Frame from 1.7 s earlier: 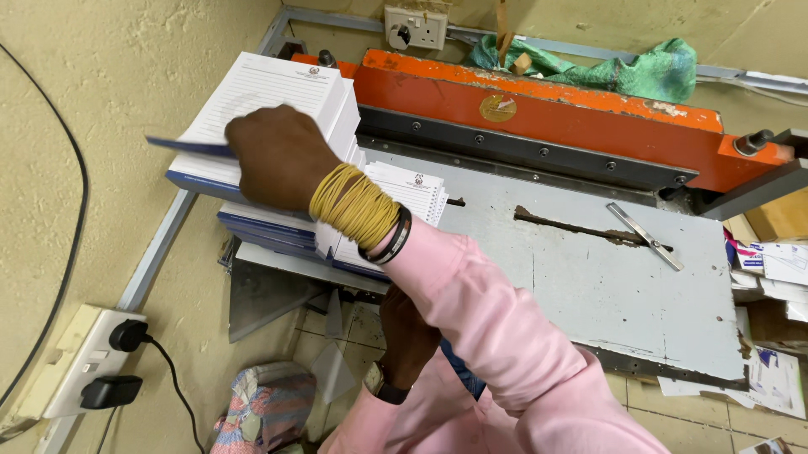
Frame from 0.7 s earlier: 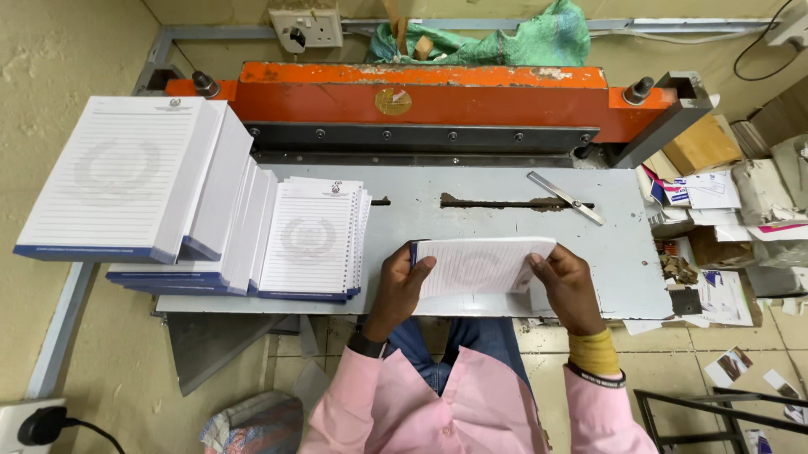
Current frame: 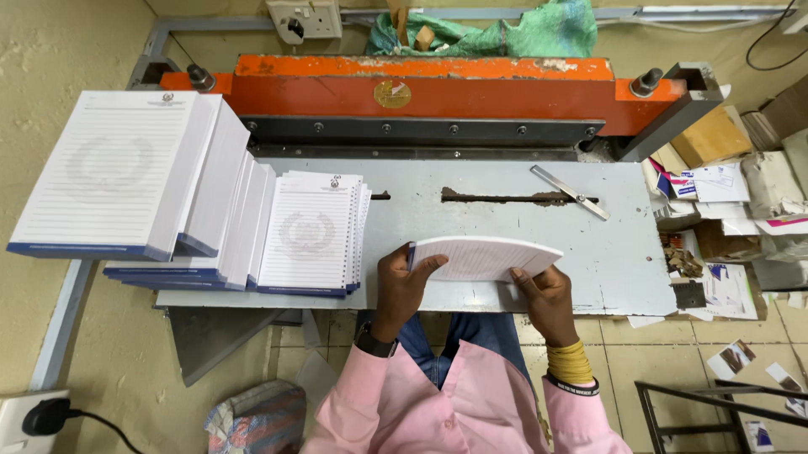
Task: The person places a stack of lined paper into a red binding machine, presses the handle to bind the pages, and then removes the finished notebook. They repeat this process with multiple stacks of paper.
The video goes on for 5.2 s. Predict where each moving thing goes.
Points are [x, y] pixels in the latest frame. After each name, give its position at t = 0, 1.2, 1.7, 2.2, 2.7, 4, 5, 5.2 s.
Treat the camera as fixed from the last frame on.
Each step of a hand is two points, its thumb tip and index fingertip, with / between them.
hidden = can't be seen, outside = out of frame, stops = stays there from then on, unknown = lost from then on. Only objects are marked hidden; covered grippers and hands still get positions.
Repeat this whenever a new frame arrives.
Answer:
bunch of lined sheets with blue edge: [485, 259] [55, 168] [73, 165] [466, 73] [476, 271] [510, 251] [512, 246] [508, 252]
bunch of lined sheets with blue edge: hidden hidden [91, 216] [110, 178] stops
white card with dark picture end: hidden hidden [31, 214] [64, 217] stops
left hand: [437, 263]/[432, 265] outside/[35, 196] [11, 244]/[22, 210] [377, 317]/[386, 300] [438, 264]/[442, 267] [470, 239]/[477, 237] [449, 240]/[454, 240] [454, 245]/[457, 242]
right hand: [520, 278]/[517, 271] [103, 215]/[120, 213] [117, 165]/[147, 164] [527, 133]/[514, 133] [516, 267]/[532, 245] [531, 259]/[527, 259] [562, 253]/[558, 249] [556, 259]/[552, 255]

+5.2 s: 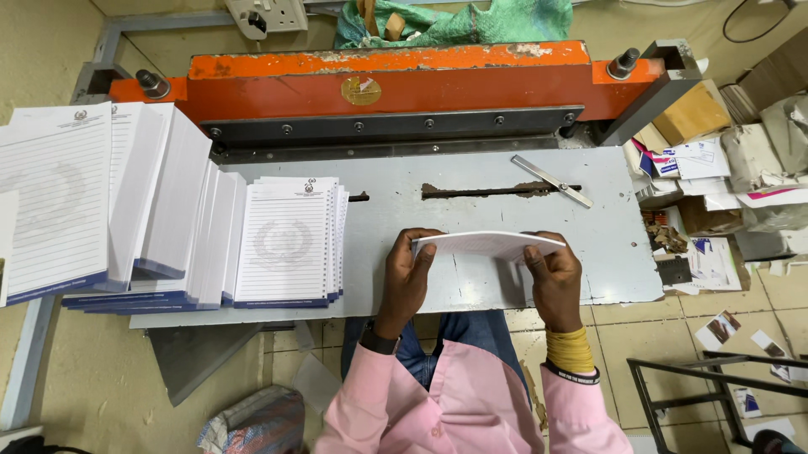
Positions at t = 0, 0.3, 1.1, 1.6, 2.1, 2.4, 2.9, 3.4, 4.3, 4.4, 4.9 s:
bunch of lined sheets with blue edge: [486, 245] [484, 246] [458, 170] [457, 163] [460, 164] [460, 165] [459, 180] [304, 228] [282, 238] stops
bunch of lined sheets with blue edge: [44, 202] [44, 202] [44, 202] [44, 202] [44, 202] [44, 202] [44, 202] [44, 202] [31, 183] [28, 167] [393, 77]
white card with dark picture end: [5, 240] [5, 240] [5, 240] [5, 240] [5, 240] [5, 240] [5, 240] [5, 240] [7, 223] outside [248, 58]
left hand: [429, 243]/[433, 238] [430, 247]/[438, 246] [416, 189]/[410, 191] [415, 180]/[408, 181] [418, 182]/[413, 184] [418, 181]/[413, 182] [414, 200]/[408, 199] [270, 290]/[283, 271] [260, 326]/[245, 307] [261, 328]/[247, 309] [368, 317]/[375, 294]
right hand: [536, 247]/[532, 243] [521, 256]/[517, 258] [502, 181]/[499, 190] [503, 182]/[493, 189] [507, 183]/[496, 189] [507, 183]/[497, 189] [521, 198]/[511, 211] [359, 237]/[358, 245] [55, 260]/[62, 241] [67, 233]/[51, 230] [453, 132]/[445, 128]

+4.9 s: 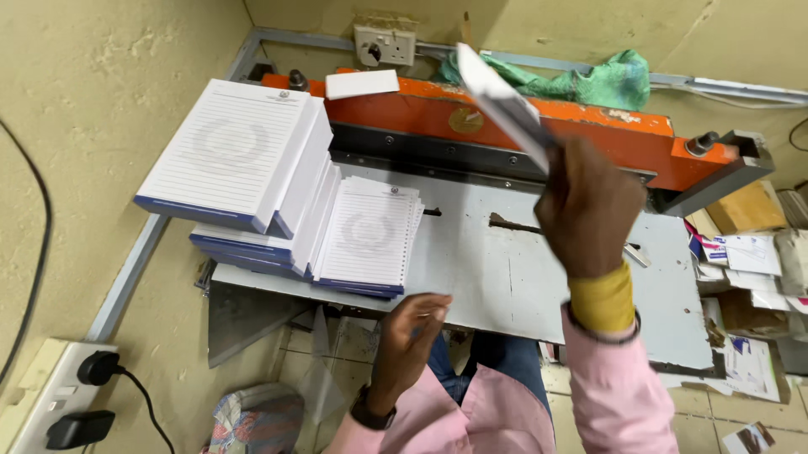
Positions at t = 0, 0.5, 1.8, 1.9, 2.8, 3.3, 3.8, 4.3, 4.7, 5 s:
bunch of lined sheets with blue edge: [508, 107] [499, 266] [549, 261] [522, 275] [557, 277] [534, 272] [533, 279] [529, 277] [525, 241] [526, 205]
left hand: [436, 310]/[441, 293] [466, 269]/[451, 268] [524, 290]/[517, 249] [518, 263]/[514, 249] [511, 268]/[518, 266] [487, 253]/[485, 256] [495, 264]/[491, 264] [491, 266]/[486, 270] [477, 252]/[476, 255] [488, 213]/[476, 215]
right hand: [551, 161]/[542, 157] [476, 309]/[486, 288] [572, 271]/[562, 272] [562, 270]/[551, 266] [564, 291]/[590, 264] [582, 276]/[578, 277] [569, 285]/[565, 284] [558, 294]/[555, 300] [561, 257]/[556, 258] [567, 220]/[559, 225]

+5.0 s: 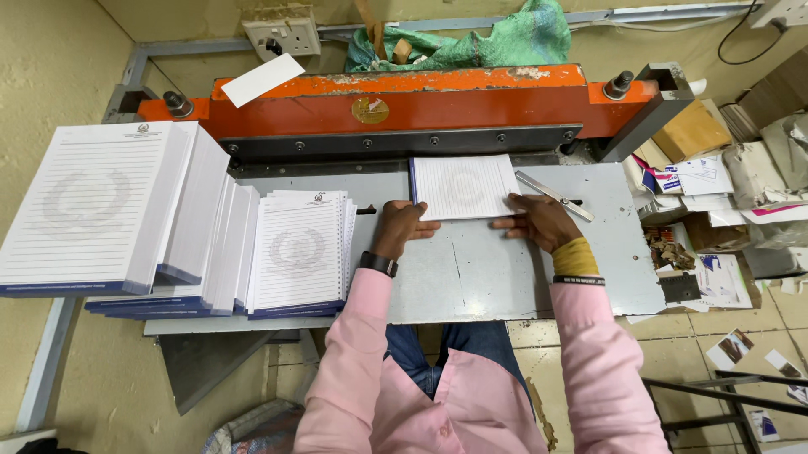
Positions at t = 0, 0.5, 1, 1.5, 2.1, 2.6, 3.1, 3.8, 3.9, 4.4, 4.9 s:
bunch of lined sheets with blue edge: [465, 188] [465, 182] [463, 182] [465, 182] [467, 185] [479, 219] [465, 292] [289, 241] stops
bunch of lined sheets with blue edge: [86, 204] [86, 204] [86, 204] [86, 204] [86, 204] [86, 204] [86, 204] [86, 204] [91, 195] [85, 190] [263, 50]
left hand: [425, 205]/[416, 208] [423, 196]/[420, 199] [423, 194]/[421, 197] [425, 194]/[422, 198] [425, 202]/[417, 203] [425, 249]/[432, 248] [416, 324]/[427, 315] [336, 348]/[345, 335] [340, 344]/[349, 332] [339, 339]/[346, 337] [362, 332]/[373, 322]
right hand: [507, 196]/[502, 202] [510, 202]/[502, 208] [510, 201]/[499, 206] [511, 201]/[501, 205] [509, 204]/[501, 209] [534, 258]/[520, 261] [492, 302]/[503, 311] [74, 290]/[107, 244] [89, 299]/[113, 251] [80, 253]/[117, 247] [359, 72]/[356, 70]

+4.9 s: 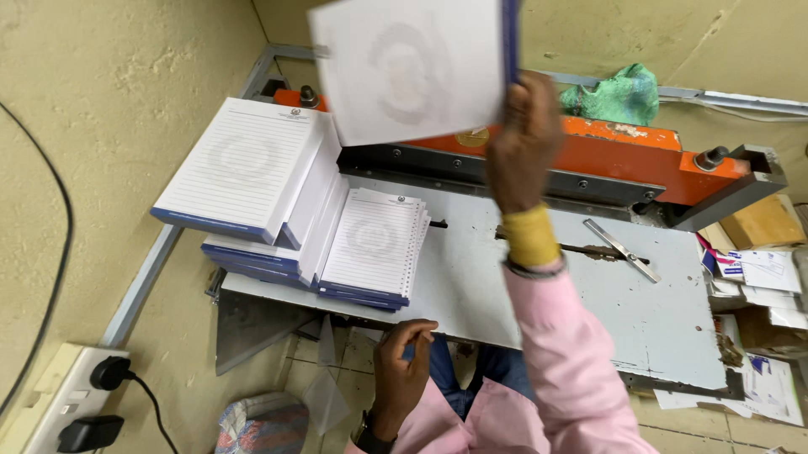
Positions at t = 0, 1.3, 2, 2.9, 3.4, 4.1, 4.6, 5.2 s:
bunch of lined sheets with blue edge: [414, 66] [538, 306] [544, 296] [540, 298] [533, 243] [537, 219] stops
left hand: [424, 333]/[435, 325] [505, 293]/[496, 288] [503, 285]/[500, 280] [499, 292]/[493, 292] [489, 257]/[489, 265] [496, 225]/[491, 230] stops
right hand: [504, 97]/[493, 96] [587, 316]/[582, 310] [584, 314]/[587, 301] [570, 322]/[567, 321] [563, 253]/[562, 250] [579, 245]/[564, 252] stops

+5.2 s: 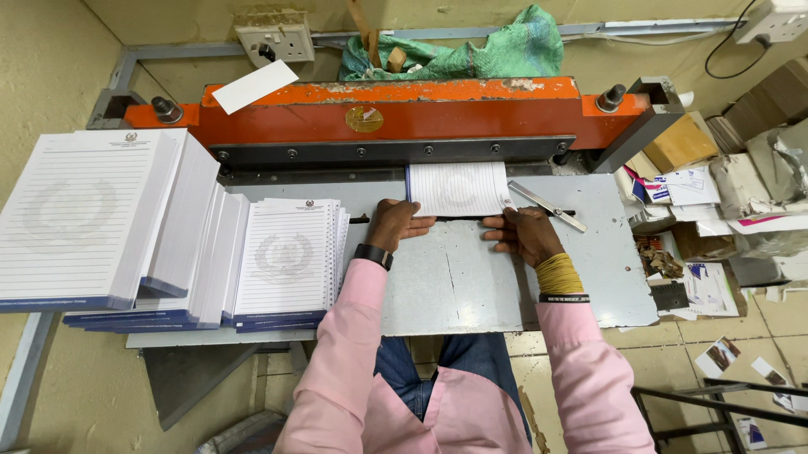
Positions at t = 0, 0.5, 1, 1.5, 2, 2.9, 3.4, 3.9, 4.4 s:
bunch of lined sheets with blue edge: [460, 189] [459, 191] [482, 241] [428, 281] [283, 278] stops
bunch of lined sheets with blue edge: [69, 217] [69, 217] [69, 217] [69, 217] [69, 217] [158, 80] [447, 271] [458, 275] [458, 279]
left hand: [418, 205]/[414, 209] [418, 206]/[413, 209] [426, 267]/[413, 294] [380, 330]/[390, 313] [309, 359]/[313, 344] [374, 336]/[378, 326] [407, 289]/[410, 283] [413, 273]/[407, 254] [420, 281]/[412, 278]
right hand: [504, 207]/[493, 216] [492, 220]/[486, 246] [494, 336]/[499, 369] [458, 295]/[440, 279] [178, 261]/[206, 256] [303, 85]/[300, 100] [430, 330]/[435, 313] [516, 271]/[512, 256] [502, 285]/[499, 281]

